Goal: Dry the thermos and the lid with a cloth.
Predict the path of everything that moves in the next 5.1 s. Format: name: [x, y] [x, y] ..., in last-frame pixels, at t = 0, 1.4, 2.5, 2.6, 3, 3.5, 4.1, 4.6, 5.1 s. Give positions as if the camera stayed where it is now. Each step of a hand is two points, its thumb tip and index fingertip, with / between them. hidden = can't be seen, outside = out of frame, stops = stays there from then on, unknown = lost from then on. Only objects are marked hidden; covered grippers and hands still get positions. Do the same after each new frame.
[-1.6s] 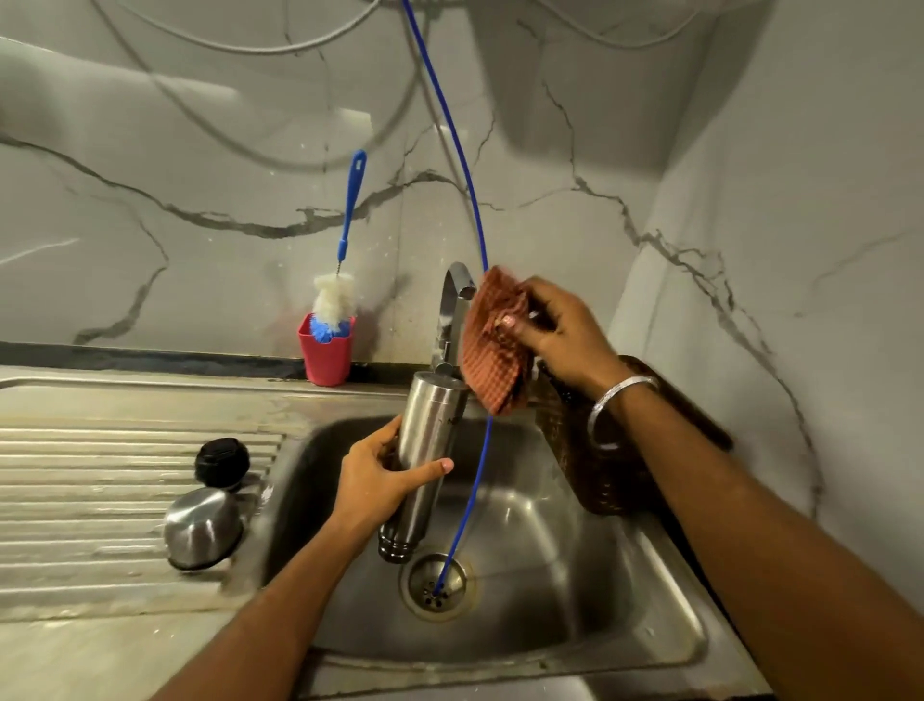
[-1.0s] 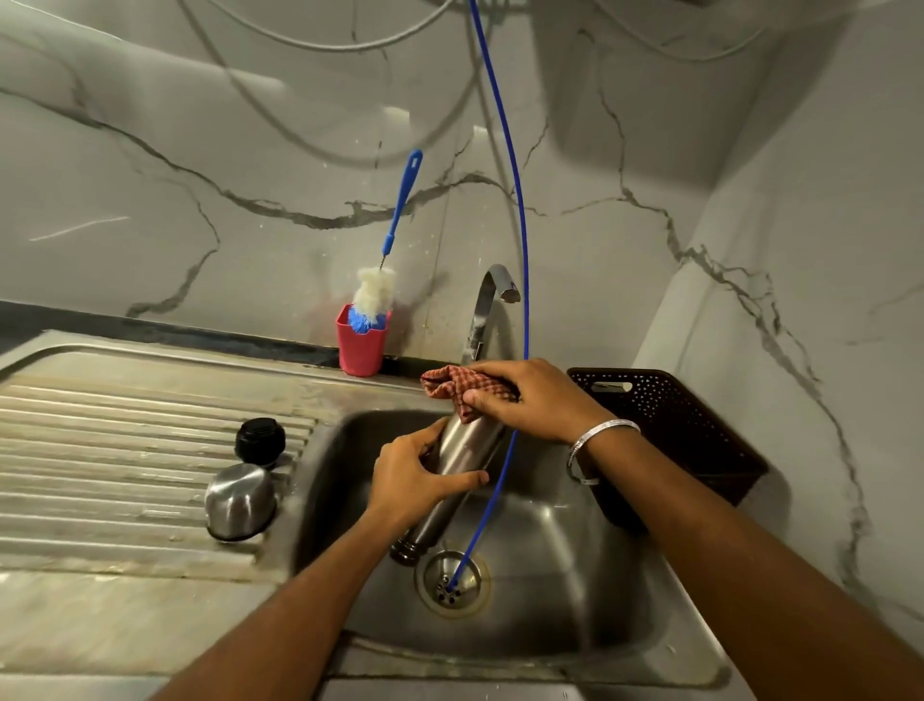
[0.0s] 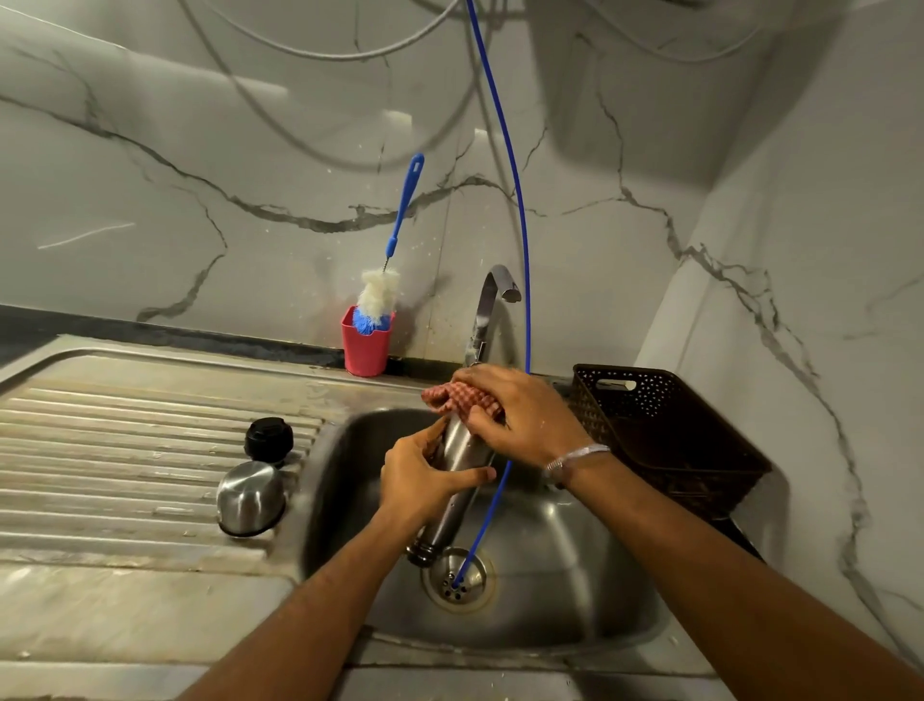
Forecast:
stainless steel thermos: [452, 477] [453, 472] [476, 459] [477, 458] [455, 461] [469, 473] [455, 465] [462, 454] [486, 431]
red checkered cloth: [458, 397] [480, 374] [486, 382] [492, 376] [482, 382] [486, 376] [489, 454] [489, 418] [513, 439]
left hand: [495, 475]/[464, 425] [476, 452]/[462, 415] [510, 477]/[422, 380] [509, 478]/[426, 383] [483, 454]/[426, 394] [502, 479]/[455, 398] [478, 455]/[432, 404] [483, 433]/[436, 394] [483, 389]/[480, 375]
right hand: [467, 409]/[456, 370] [470, 408]/[458, 367] [502, 359]/[479, 378] [509, 360]/[488, 372] [474, 412]/[486, 362] [492, 364]/[479, 366] [496, 429]/[469, 418] [469, 448]/[464, 424] [477, 481]/[501, 405]

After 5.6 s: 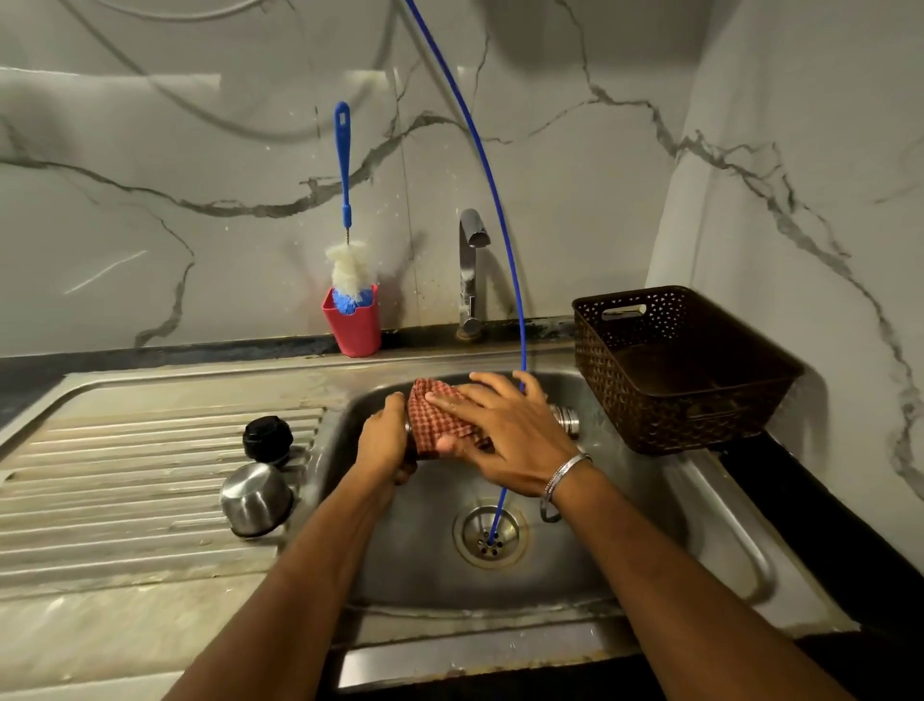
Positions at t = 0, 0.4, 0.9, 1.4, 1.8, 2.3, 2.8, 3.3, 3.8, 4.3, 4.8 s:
stainless steel thermos: [484, 423] [461, 414] [480, 377] [484, 386] [478, 377] [445, 375] [452, 393] [452, 403] [464, 400] [450, 372] [464, 361]
red checkered cloth: [437, 418] [451, 404] [508, 345] [469, 326] [538, 317] [479, 314] [520, 384] [514, 380] [525, 359] [472, 407] [482, 408]
left hand: [394, 397]/[419, 429] [386, 403]/[409, 422] [430, 428]/[463, 438] [431, 441]/[466, 456] [420, 432]/[456, 444] [379, 414]/[415, 422] [347, 379]/[376, 379] [358, 392]/[383, 418] [390, 431]/[425, 450] [403, 431]/[442, 445] [399, 407]/[445, 432]
right hand: [444, 435]/[438, 388] [468, 406]/[454, 378] [492, 365]/[541, 328] [538, 322]/[490, 333] [546, 314]/[504, 313] [467, 333]/[475, 285] [523, 337]/[512, 364] [516, 341]/[516, 371] [529, 331]/[537, 326] [431, 386]/[430, 390] [414, 431]/[430, 404]

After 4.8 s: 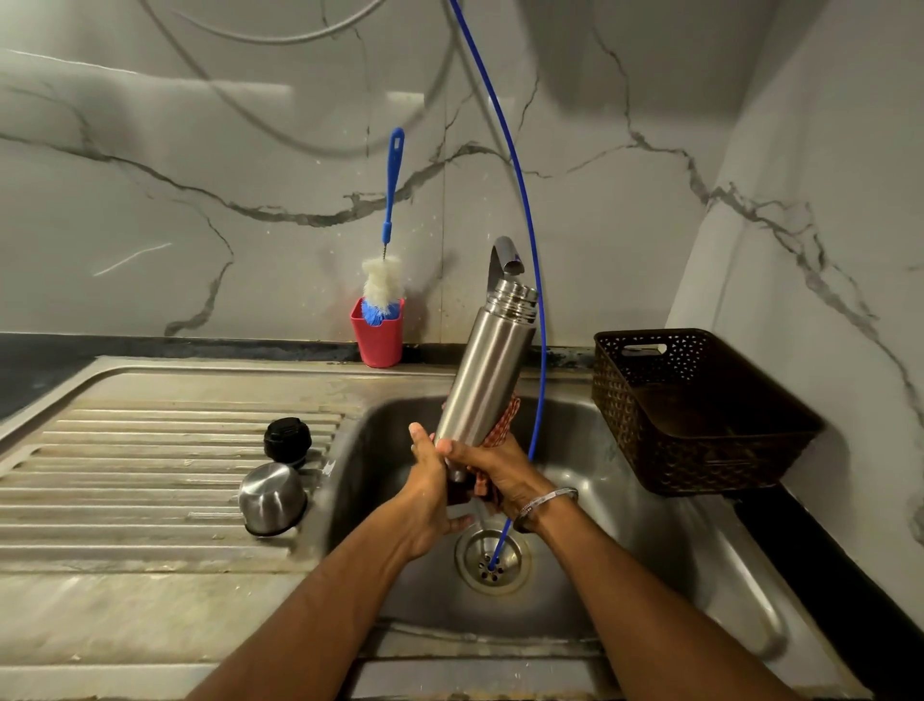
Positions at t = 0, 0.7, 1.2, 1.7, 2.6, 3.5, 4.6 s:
stainless steel thermos: [485, 383] [445, 433] [446, 390] [464, 369] [323, 338] [312, 353] [311, 351]
red checkered cloth: [500, 431] [487, 471] [516, 423] [500, 462] [426, 480] [426, 476] [485, 452]
black thermos stopper lid: [287, 439] [287, 439] [287, 439] [287, 439] [287, 439] [287, 439] [431, 340]
left hand: [418, 422]/[457, 451] [476, 314]/[463, 279] [425, 299]/[411, 268] [445, 297]/[443, 254] [361, 264]/[348, 255] [333, 279]/[288, 244] [437, 368]/[423, 323]
right hand: [432, 447]/[447, 422] [442, 522]/[409, 490] [546, 400]/[479, 412] [536, 389]/[464, 444] [414, 482]/[421, 475] [418, 463]/[424, 475] [484, 429]/[490, 428]

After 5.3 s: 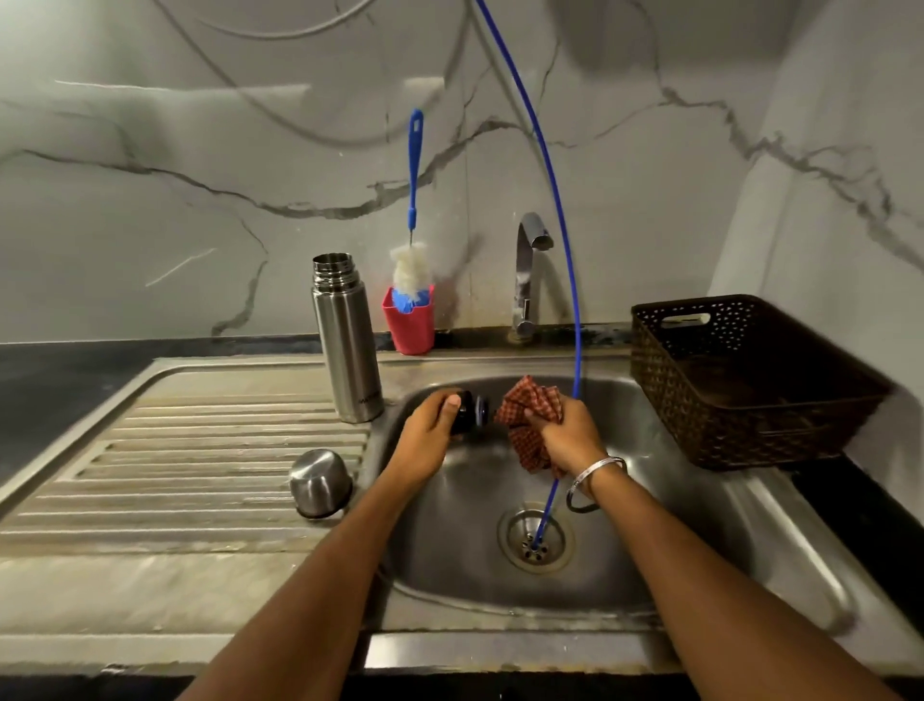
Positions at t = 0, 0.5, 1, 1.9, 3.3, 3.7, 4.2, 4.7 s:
red checkered cloth: [528, 416] [488, 433] [504, 436] [493, 442] [473, 458] [513, 444] [516, 454] [488, 437]
black thermos stopper lid: [468, 412] [452, 428] [465, 425] hidden [442, 445] [475, 398] [476, 406] [461, 437]
left hand: [453, 399]/[461, 398] [440, 390]/[466, 429] [450, 387]/[459, 428] [467, 381]/[469, 391] [452, 433]/[453, 457] [488, 393]/[487, 393] [492, 396]/[482, 375] [460, 402]/[471, 444]
right hand: [529, 408]/[527, 403] [498, 443]/[472, 406] [498, 427]/[489, 416] [487, 407]/[494, 382] [461, 459]/[452, 407] [489, 399]/[486, 410] [490, 411]/[486, 414] [481, 456]/[477, 419]

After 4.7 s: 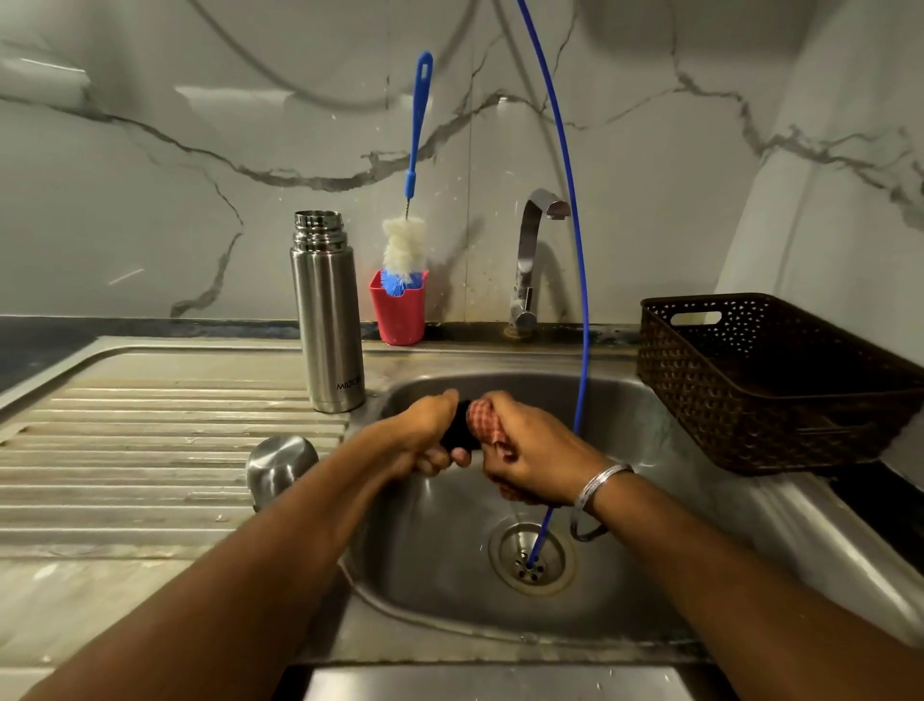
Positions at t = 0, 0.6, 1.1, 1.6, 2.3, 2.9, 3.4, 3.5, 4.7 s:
red checkered cloth: [488, 431] [499, 411] [528, 472] [500, 425] [513, 469] [518, 425] [542, 450] [544, 458] [503, 379]
black thermos stopper lid: [459, 426] [477, 408] [484, 407] [467, 405] [487, 421] [487, 388] [531, 389] [535, 383] [488, 374]
left hand: [455, 391]/[467, 439] [467, 366]/[483, 397] [478, 359]/[488, 396] [443, 377]/[467, 406] [465, 379]/[483, 417] [499, 391]/[492, 368] [541, 405]/[521, 351] [547, 412]/[519, 349] [503, 378]/[508, 364]
right hand: [480, 452]/[475, 409] [484, 427]/[497, 391] [497, 440]/[485, 452] [489, 408]/[500, 408] [517, 359]/[502, 388] [532, 342]/[509, 373] [565, 360]/[539, 385] [566, 362]/[538, 380] [518, 354]/[498, 335]

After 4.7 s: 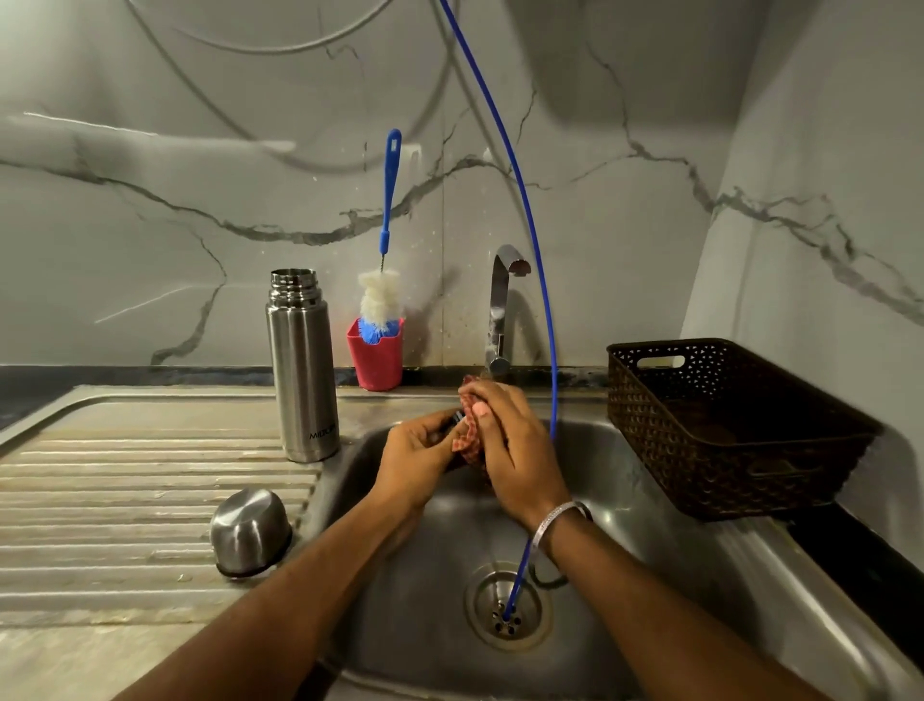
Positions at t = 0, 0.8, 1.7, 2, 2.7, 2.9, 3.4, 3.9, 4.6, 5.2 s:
red checkered cloth: [469, 429] [510, 468] [488, 461] [527, 474] [499, 485] [498, 462] [490, 459] [518, 485] [514, 495] [483, 483]
black thermos stopper lid: [456, 423] [483, 442] [473, 428] [497, 446] [478, 449] [480, 458] [486, 481] [491, 458] [487, 459] [360, 427]
left hand: [470, 428]/[476, 413] [480, 450]/[482, 420] [477, 443]/[482, 421] [486, 456]/[486, 420] [480, 450]/[490, 440] [479, 448]/[486, 430] [484, 455]/[502, 460] [506, 462]/[497, 435] [492, 469]/[482, 439] [375, 439]/[349, 400]
right hand: [483, 405]/[465, 386] [525, 397]/[506, 435] [497, 402]/[484, 424] [530, 399]/[511, 436] [489, 414]/[491, 442] [509, 393]/[504, 442] [489, 409]/[492, 429] [529, 401]/[522, 452] [534, 409]/[524, 443] [466, 464]/[460, 455]

